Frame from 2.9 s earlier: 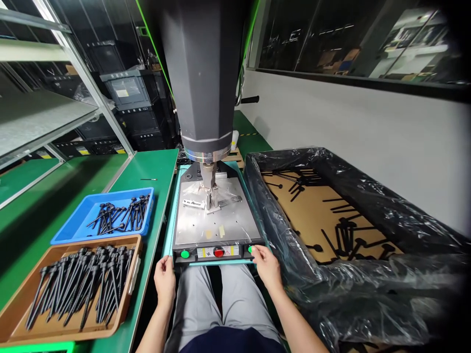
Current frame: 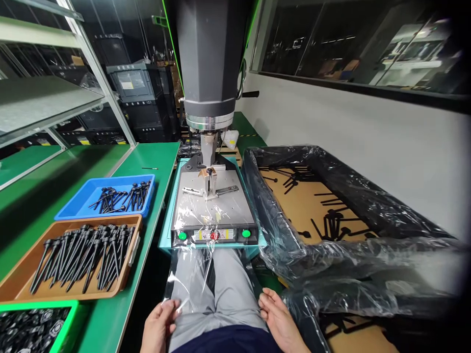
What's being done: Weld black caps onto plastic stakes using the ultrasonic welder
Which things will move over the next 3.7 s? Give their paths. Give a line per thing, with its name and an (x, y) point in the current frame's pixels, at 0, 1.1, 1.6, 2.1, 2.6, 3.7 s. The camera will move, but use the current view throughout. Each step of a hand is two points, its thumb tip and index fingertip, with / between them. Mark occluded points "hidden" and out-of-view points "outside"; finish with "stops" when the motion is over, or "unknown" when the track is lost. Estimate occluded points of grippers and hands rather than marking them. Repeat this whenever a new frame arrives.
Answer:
black stake with cap: (210, 181) (210, 181) (209, 177) (210, 180) (225, 232) (203, 248)
left hand: (176, 300)/(174, 300) (199, 203)/(200, 201) (212, 171)/(210, 174) (217, 176)/(213, 176) (211, 220)/(212, 214) (198, 234)/(203, 239)
right hand: (262, 295)/(264, 292) (235, 259)/(233, 256) unknown

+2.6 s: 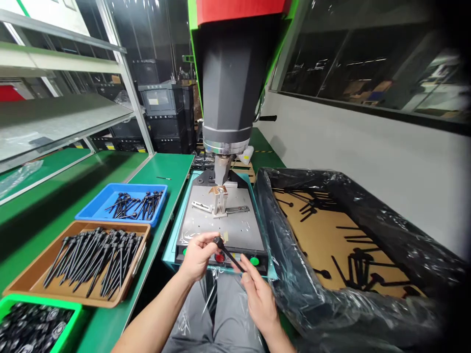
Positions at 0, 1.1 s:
black stake with cap: (231, 257) (208, 270)
left hand: (218, 243)/(219, 235) (203, 256)/(207, 262)
right hand: (243, 273)/(237, 258) (208, 288)/(202, 285)

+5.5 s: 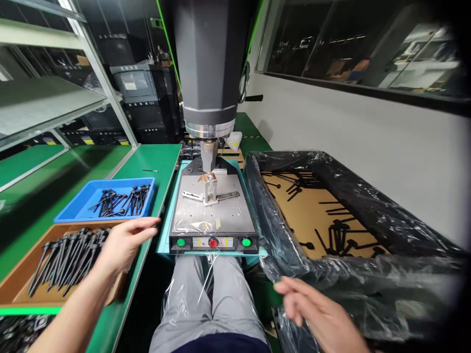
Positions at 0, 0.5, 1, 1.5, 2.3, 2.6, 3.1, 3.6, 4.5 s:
black plastic stake: (275, 277) (222, 262) (219, 262) (214, 260) (220, 252) (228, 251) (225, 233) (209, 189) (209, 186)
small black cap: (159, 223) (208, 240) (207, 239) (206, 239) (213, 233) (225, 241) (221, 218) (209, 179) (210, 176)
left hand: (156, 231)/(154, 225) (206, 249)/(202, 238) (206, 244)/(205, 237) (204, 234)/(205, 233) (217, 239)/(217, 226) (229, 244)/(224, 228) (227, 219)/(223, 212) (211, 180)/(209, 177) (212, 177)/(210, 176)
right hand: (281, 288)/(267, 281) (235, 279)/(225, 265) (234, 276)/(222, 266) (227, 276)/(217, 265) (226, 262)/(221, 253) (223, 246)/(219, 242) (223, 233)/(218, 230) (231, 246)/(229, 240) (243, 247)/(240, 241)

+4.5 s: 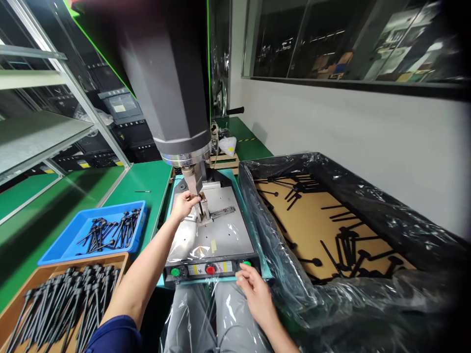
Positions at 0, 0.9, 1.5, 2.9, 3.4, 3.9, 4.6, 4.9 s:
clear plastic film sheet: (205, 294) (208, 289) (203, 263) (208, 225) (210, 226) stops
left hand: (201, 197)/(199, 196) (172, 241)/(168, 239) (161, 225)/(159, 223) (176, 188)/(173, 188) (179, 188)/(177, 191) (155, 199)/(159, 199) (172, 282)/(163, 274) (175, 281)/(168, 270)
right hand: (241, 274)/(238, 265) (232, 229)/(232, 232) (225, 211)/(232, 205) (224, 183)/(227, 182) (225, 187)/(227, 188) (239, 191)/(241, 190) (252, 276)/(262, 264) (251, 272)/(260, 261)

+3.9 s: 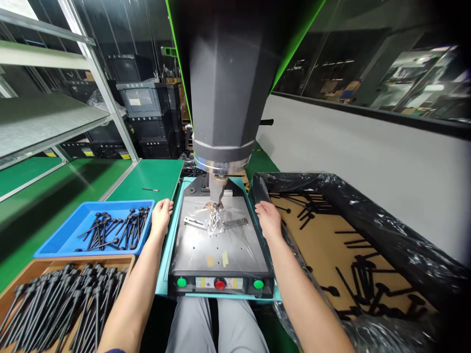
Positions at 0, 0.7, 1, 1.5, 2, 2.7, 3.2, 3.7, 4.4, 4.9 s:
clear plastic film sheet: (216, 240) (218, 238) (218, 238) (218, 238) (218, 238) (217, 243) (216, 255) (222, 279) (218, 302) (220, 297)
left hand: (168, 199)/(170, 200) (176, 291)/(166, 281) (180, 291)/(172, 278) (180, 281)/(170, 277) (178, 286)/(170, 275) (165, 290)/(164, 291) (161, 315)/(160, 317) outside outside outside/(168, 352)
right hand: (257, 203)/(258, 202) (263, 296)/(273, 283) (262, 291)/(270, 280) (259, 284)/(270, 281) (265, 292)/(273, 283) (261, 295)/(263, 295) (271, 309)/(276, 302) outside/(292, 343) outside (281, 341)/(283, 331)

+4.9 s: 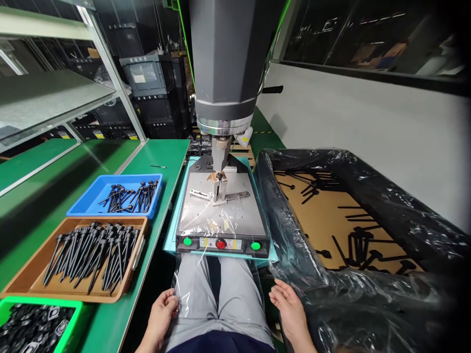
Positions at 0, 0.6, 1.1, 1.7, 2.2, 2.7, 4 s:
black plastic stake: (219, 185) (219, 185) (217, 184) (226, 205) (218, 231) (210, 241) hidden
small black cap: (219, 176) (219, 176) (219, 175) (223, 203) (218, 225) (211, 230) hidden
left hand: (180, 295)/(177, 291) (195, 239)/(193, 227) (201, 220)/(189, 207) (207, 220)/(206, 206) (217, 233)/(218, 232) (214, 245)/(218, 244) (96, 261)/(89, 256)
right hand: (271, 286)/(274, 281) (231, 190)/(230, 186) (219, 178)/(219, 175) (224, 208)/(222, 198) (217, 231)/(219, 219) (210, 240)/(205, 236) (220, 262)/(219, 260)

